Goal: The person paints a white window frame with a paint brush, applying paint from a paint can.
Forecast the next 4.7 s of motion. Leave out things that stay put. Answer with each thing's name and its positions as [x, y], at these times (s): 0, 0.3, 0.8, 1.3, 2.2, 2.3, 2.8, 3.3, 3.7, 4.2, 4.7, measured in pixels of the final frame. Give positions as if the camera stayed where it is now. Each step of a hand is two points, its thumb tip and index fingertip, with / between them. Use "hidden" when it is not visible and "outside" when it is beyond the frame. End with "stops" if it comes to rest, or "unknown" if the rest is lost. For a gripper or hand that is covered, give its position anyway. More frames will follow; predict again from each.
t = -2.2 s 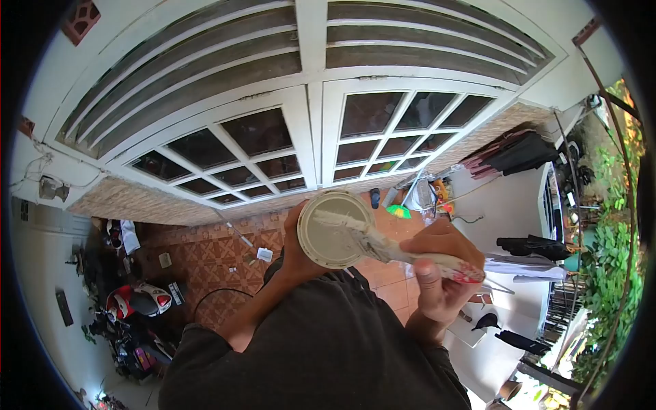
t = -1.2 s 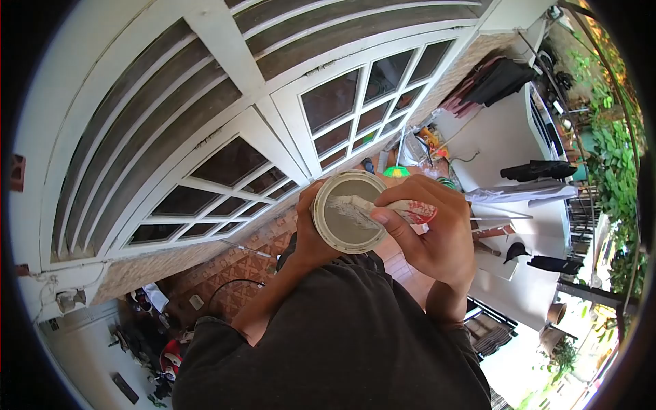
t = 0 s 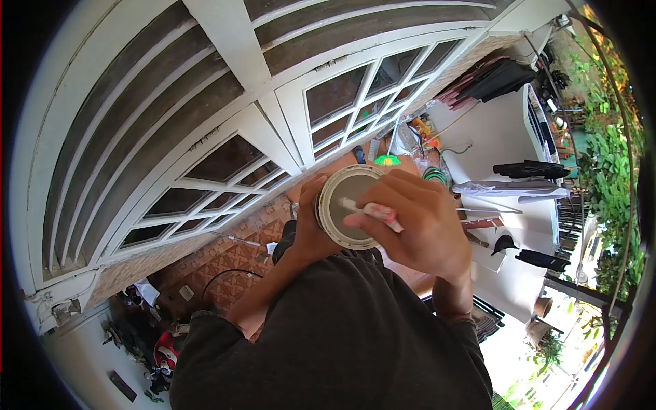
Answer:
paint can with green and cream label: [350, 208] [351, 202] [365, 189] [392, 198] [377, 207] [380, 207] [383, 202] [346, 183] [324, 180] [325, 174] [319, 167]
paint brush with red-tipped handle: [367, 209] [410, 193] [422, 180] [450, 198] [455, 219] [456, 219] [450, 204] [424, 99] [391, 69] [423, 63] [375, 76]
left hand: [363, 230]/[325, 179] [364, 226]/[324, 171] [371, 230]/[333, 162] [398, 235]/[379, 171] [387, 245]/[367, 196] [387, 243]/[368, 195] [390, 235]/[368, 183] [362, 219]/[337, 173] [349, 214]/[331, 182] [354, 209]/[334, 175] [344, 205]/[328, 171]
right hand: [360, 219]/[371, 202] [452, 174]/[437, 182] [476, 172]/[450, 175] [495, 205]/[477, 201] [491, 229]/[474, 224] [492, 229]/[475, 224] [488, 215]/[471, 210] [443, 116]/[434, 110] [406, 79]/[395, 75] [437, 76]/[427, 70] [395, 84]/[382, 81]

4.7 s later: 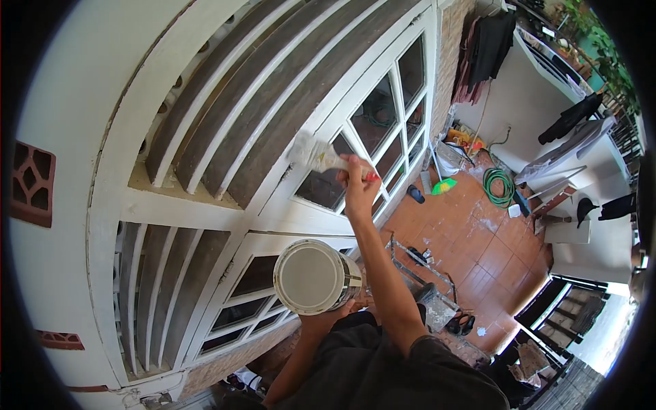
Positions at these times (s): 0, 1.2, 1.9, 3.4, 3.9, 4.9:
paint can with green and cream label: [317, 278] [308, 265] [309, 270] [301, 261] [302, 265] [297, 271]
paint brush with red-tipped handle: [330, 160] [389, 83] [408, 52] [374, 54] [347, 83] [373, 56]
left hand: [354, 305]/[328, 278] [343, 288]/[316, 266] [345, 294]/[311, 266] [337, 284]/[308, 261] [336, 289]/[305, 265] [329, 293]/[295, 269]
right hand: [354, 157]/[342, 160] [406, 87]/[395, 89] [423, 55]/[413, 57] [403, 57]/[386, 57] [378, 77]/[360, 82] [396, 59]/[379, 60]

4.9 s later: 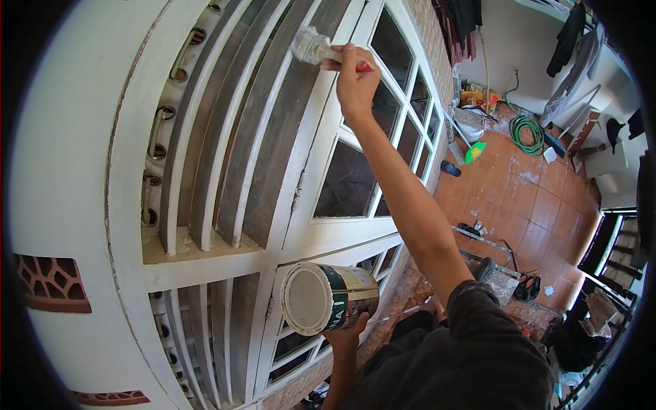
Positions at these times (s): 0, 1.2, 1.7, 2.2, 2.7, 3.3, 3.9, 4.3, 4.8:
paint can with green and cream label: [329, 297] [311, 326] [304, 333] [298, 333] [302, 330] [299, 331] [305, 335] [302, 333] [299, 330]
paint brush with red-tipped handle: [327, 53] [275, 230] [270, 199] [282, 186] [269, 193] [266, 192] [282, 193] [294, 184] [296, 176]
left hand: [366, 312]/[328, 294] [353, 339]/[312, 321] [341, 345]/[304, 332] [335, 345]/[300, 330] [338, 343]/[310, 331] [336, 345]/[303, 329] [341, 349]/[304, 332] [337, 347]/[299, 330] [335, 346]/[298, 328]
right hand: [351, 46]/[336, 54] [298, 215]/[289, 226] [284, 184]/[277, 189] [303, 175]/[297, 182] [289, 171]/[279, 181] [286, 178]/[279, 184] [312, 187]/[300, 189] [327, 181]/[315, 182] [327, 178]/[315, 181]

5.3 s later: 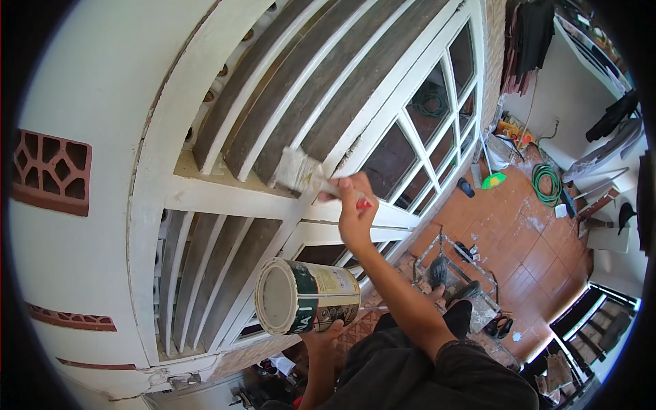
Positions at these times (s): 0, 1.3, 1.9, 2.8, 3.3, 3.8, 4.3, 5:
paint can with green and cream label: [308, 296] [307, 298] [309, 299] [307, 301] [302, 304] [306, 298] [302, 305] [293, 300]
paint brush with red-tipped handle: [318, 181] [302, 192] [316, 184] [309, 187] [294, 190] [294, 190] [323, 197] [301, 192]
left hand: [340, 321]/[302, 294] [338, 323]/[309, 301] [342, 328]/[306, 300] [341, 328]/[303, 301] [334, 328]/[302, 305] [340, 327]/[305, 300] [337, 335]/[298, 304] [323, 326]/[291, 299]
right hand: [346, 179]/[332, 184] [321, 202]/[313, 198] [345, 198]/[333, 194] [330, 199]/[324, 193] [313, 204]/[307, 198] [314, 204]/[311, 198] [345, 203]/[336, 201] [321, 185]/[311, 188]

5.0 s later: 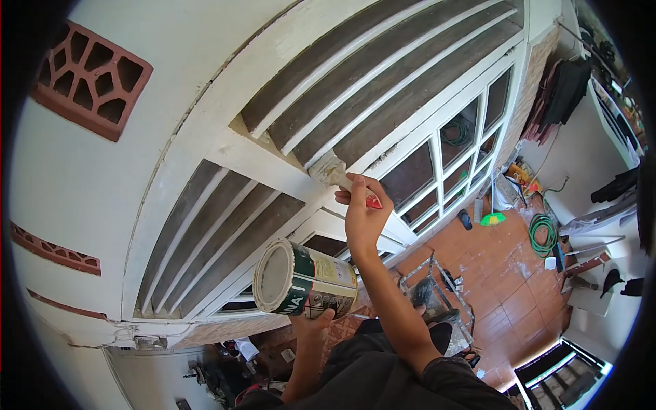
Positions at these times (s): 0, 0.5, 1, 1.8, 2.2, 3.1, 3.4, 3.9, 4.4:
paint can with green and cream label: [305, 280] [306, 277] [308, 282] [310, 280] [314, 277] [333, 268] [338, 264] [329, 248] [335, 243]
paint brush with red-tipped handle: [341, 178] [339, 183] [395, 147] [392, 149] [429, 112] [438, 106] [508, 55] [475, 41] [463, 73]
left hand: [331, 310]/[301, 279] [331, 308]/[303, 278] [335, 312]/[304, 280] [333, 310]/[307, 277] [336, 307]/[310, 274] [356, 301]/[327, 267] [365, 299]/[337, 262] [355, 280]/[326, 246] [361, 278]/[330, 242]
right hand: [363, 177]/[351, 177] [361, 192]/[351, 191] [420, 163]/[407, 158] [415, 159]/[404, 158] [452, 114]/[439, 113] [461, 110]/[447, 108] [522, 60]/[513, 56] [495, 46]/[482, 44] [494, 82]/[477, 78]

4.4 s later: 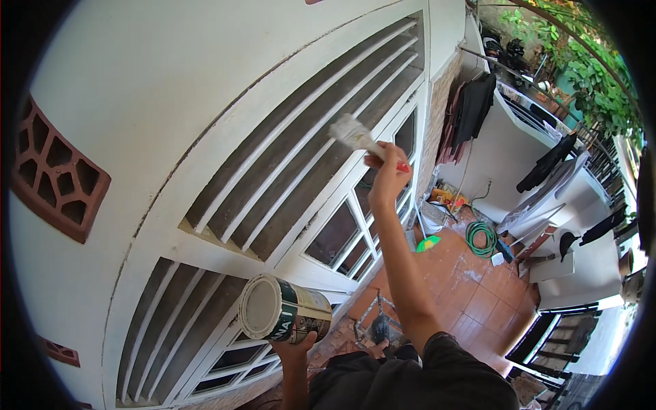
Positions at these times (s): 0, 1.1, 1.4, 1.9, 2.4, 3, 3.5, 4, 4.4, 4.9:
paint can with green and cream label: [285, 310] [281, 311] [286, 309] [286, 322] [280, 325] [279, 324] [280, 324] [281, 320] [280, 320] [277, 332]
paint brush with red-tipped handle: [366, 142] [359, 92] [363, 92] [379, 104] [355, 135] [329, 159] [362, 133] [347, 110] [386, 113] [335, 161]
left hand: [315, 332]/[280, 309] [310, 331]/[277, 314] [316, 331]/[279, 313] [316, 344]/[280, 322] [308, 345]/[272, 323] [307, 343]/[270, 321] [307, 345]/[272, 323] [306, 342]/[273, 320] [308, 341]/[271, 317] [303, 351]/[268, 329]
right hand: [393, 144]/[378, 144] [371, 78]/[365, 84] [375, 78]/[371, 84] [400, 104]/[387, 104] [382, 131]/[370, 133] [353, 155]/[339, 159] [384, 127]/[373, 131] [362, 94]/[354, 102] [405, 106]/[394, 110] [361, 156]/[347, 159]

